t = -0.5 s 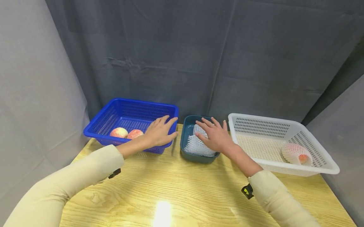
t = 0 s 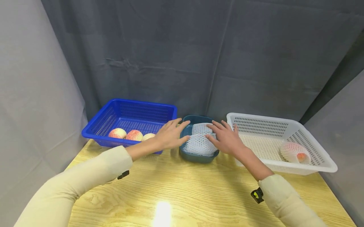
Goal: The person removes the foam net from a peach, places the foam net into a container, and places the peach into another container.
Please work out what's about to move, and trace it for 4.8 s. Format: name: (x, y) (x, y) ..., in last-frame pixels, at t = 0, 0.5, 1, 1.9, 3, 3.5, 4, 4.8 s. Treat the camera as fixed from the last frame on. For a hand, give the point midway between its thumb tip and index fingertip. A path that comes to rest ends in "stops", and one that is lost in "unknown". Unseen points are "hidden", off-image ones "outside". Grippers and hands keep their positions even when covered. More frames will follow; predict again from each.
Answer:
left hand: (195, 129) (207, 134) (219, 140) (237, 149) (255, 154) (255, 155) unknown
right hand: (212, 130) (225, 132) (236, 135) (246, 138) (258, 139) (270, 141) (288, 144) (292, 147)

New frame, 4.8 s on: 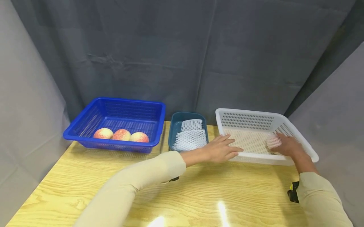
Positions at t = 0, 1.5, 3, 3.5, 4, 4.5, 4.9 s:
pink and yellow peach: (276, 143) (275, 146) (266, 130) (262, 130) (251, 126) (240, 126) (233, 126)
white foam net sleeve: (274, 143) (272, 145) (264, 129) (259, 129) (249, 126) (237, 126) (231, 126)
right hand: (277, 140) (275, 145) (266, 130) (261, 130) (251, 127) (241, 127) (235, 127)

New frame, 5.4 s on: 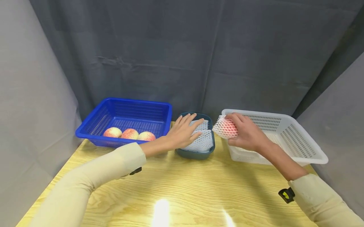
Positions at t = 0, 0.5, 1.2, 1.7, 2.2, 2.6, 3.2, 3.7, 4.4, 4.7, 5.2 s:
pink and yellow peach: (229, 128) (222, 130) (213, 138) (209, 147) (207, 158) (205, 168) (201, 174) (199, 177) (198, 176) (199, 178) (201, 178)
white foam net sleeve: (226, 128) (219, 130) (210, 138) (207, 147) (205, 158) (202, 168) (199, 174) (197, 177) (196, 176) (198, 178) (202, 178)
left hand: (207, 126) (200, 127) (198, 134) (200, 142) (198, 149) (195, 154) (192, 161) (192, 164) (191, 167) (190, 168) (186, 167)
right hand: (232, 129) (225, 132) (216, 139) (212, 148) (210, 159) (209, 167) (205, 173) (203, 176) (200, 174) (202, 175) (208, 175)

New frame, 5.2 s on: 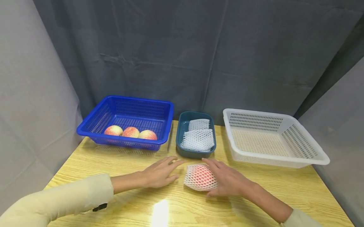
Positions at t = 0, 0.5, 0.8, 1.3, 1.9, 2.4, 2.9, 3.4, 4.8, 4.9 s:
pink and yellow peach: (201, 177) (201, 177) (201, 177) (201, 177) (201, 177) (200, 178) (201, 173) (204, 160) (193, 164) (190, 162)
white foam net sleeve: (201, 177) (201, 177) (201, 177) (201, 177) (201, 177) (198, 178) (199, 173) (202, 160) (196, 164) (197, 163)
left hand: (187, 167) (180, 166) (175, 166) (169, 164) (178, 167) (185, 163) (188, 157) (190, 149) (195, 162) (194, 161)
right hand: (209, 175) (216, 174) (219, 176) (221, 177) (207, 175) (202, 176) (204, 171) (207, 159) (200, 159) (201, 158)

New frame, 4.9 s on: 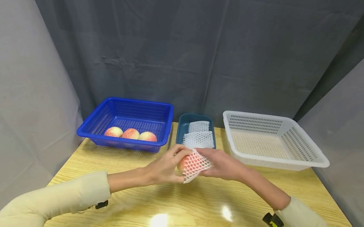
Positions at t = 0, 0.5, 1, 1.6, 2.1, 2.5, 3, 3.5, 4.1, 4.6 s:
pink and yellow peach: (189, 164) (180, 154) (172, 145) (163, 137) (154, 131) (148, 128) (142, 124) (138, 120) (136, 120) (135, 119)
white foam net sleeve: (196, 165) (201, 149) (199, 136) (193, 128) (190, 133) (188, 139) (188, 140) (195, 138) stops
left hand: (194, 163) (186, 154) (178, 146) (169, 138) (160, 132) (155, 129) (150, 124) (145, 120) (143, 119) (142, 118)
right hand: (201, 160) (208, 147) (208, 135) (203, 129) (201, 135) (196, 143) (194, 143) (190, 137) (176, 136) (169, 138)

